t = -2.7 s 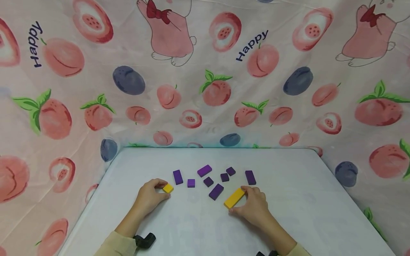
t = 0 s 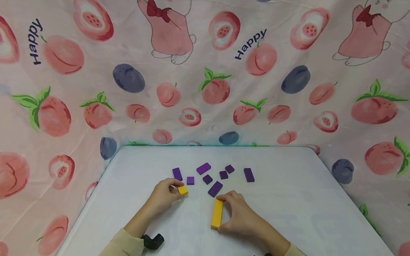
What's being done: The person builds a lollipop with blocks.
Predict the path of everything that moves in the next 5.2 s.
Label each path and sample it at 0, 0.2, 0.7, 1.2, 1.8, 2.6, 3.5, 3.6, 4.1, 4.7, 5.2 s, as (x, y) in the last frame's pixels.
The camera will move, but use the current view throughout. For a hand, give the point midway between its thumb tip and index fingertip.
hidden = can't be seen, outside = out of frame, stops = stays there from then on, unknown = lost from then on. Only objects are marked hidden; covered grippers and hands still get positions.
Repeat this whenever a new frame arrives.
small yellow cube block: (183, 190) (186, 192) (195, 197) (199, 199) (199, 199) (202, 202) (206, 205) stops
long yellow block: (217, 213) (216, 216) (213, 221) (211, 224) (210, 225) (208, 226) stops
left hand: (185, 191) (188, 192) (196, 198) (200, 199) (199, 198) (201, 201) (205, 203) stops
right hand: (218, 213) (216, 216) (213, 221) (211, 224) stops

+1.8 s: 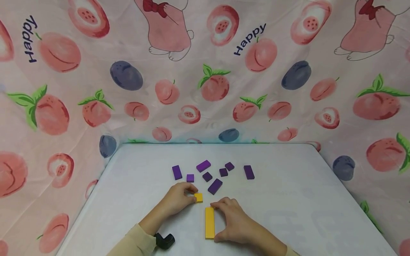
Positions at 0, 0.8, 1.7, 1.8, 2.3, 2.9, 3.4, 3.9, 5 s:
small yellow cube block: (199, 197) (202, 200) (206, 202) stops
left hand: (199, 195) (201, 198) (205, 201) (206, 201) (206, 201) (206, 201) (205, 201) (207, 209) (208, 213)
right hand: (212, 222) (211, 224) (210, 223) (210, 223) (211, 223) (210, 223) (211, 223) (216, 218) (223, 191)

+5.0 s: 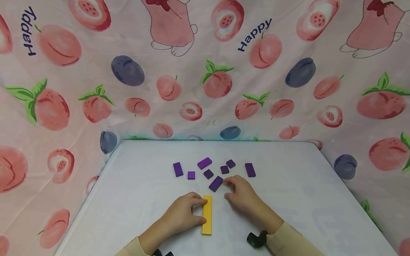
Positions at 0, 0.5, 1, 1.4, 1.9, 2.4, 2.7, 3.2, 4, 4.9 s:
purple rectangular block: (216, 183) (216, 183) (216, 183) (216, 184) (216, 184) (214, 187) (211, 189) (208, 191) stops
right hand: (224, 188) (222, 182) (220, 180) (220, 183) (221, 184) (218, 187) (216, 190) stops

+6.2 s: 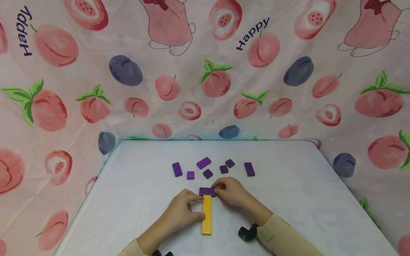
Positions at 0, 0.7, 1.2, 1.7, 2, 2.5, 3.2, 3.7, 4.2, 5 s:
right hand: (214, 189) (214, 189) (215, 190) (214, 190) (214, 190) (214, 190) (214, 189) (215, 188) (216, 184) (223, 175)

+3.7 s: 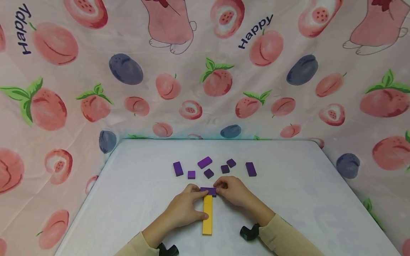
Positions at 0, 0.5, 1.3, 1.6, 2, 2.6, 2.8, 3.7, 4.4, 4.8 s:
small dark purple cube block: (225, 169) (225, 169) (225, 169) (225, 169) (225, 169) (225, 169) (224, 169) (224, 171) (221, 175) (217, 180)
right hand: (216, 188) (217, 184) (224, 175) (226, 172) (229, 168) (228, 168) (227, 168) (226, 170) (223, 175) (219, 179)

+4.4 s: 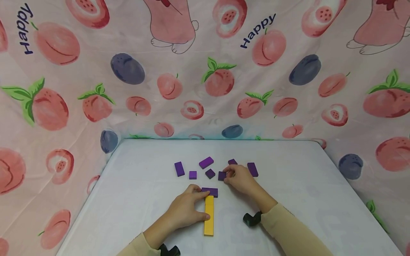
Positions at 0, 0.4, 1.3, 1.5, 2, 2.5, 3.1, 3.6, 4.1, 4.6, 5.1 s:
small dark purple cube block: (222, 176) (219, 180) (216, 183) stops
right hand: (224, 176) (221, 180) (219, 180) (218, 181) (217, 183) (216, 182) (216, 182) (216, 182) (217, 180) (222, 177) (230, 173)

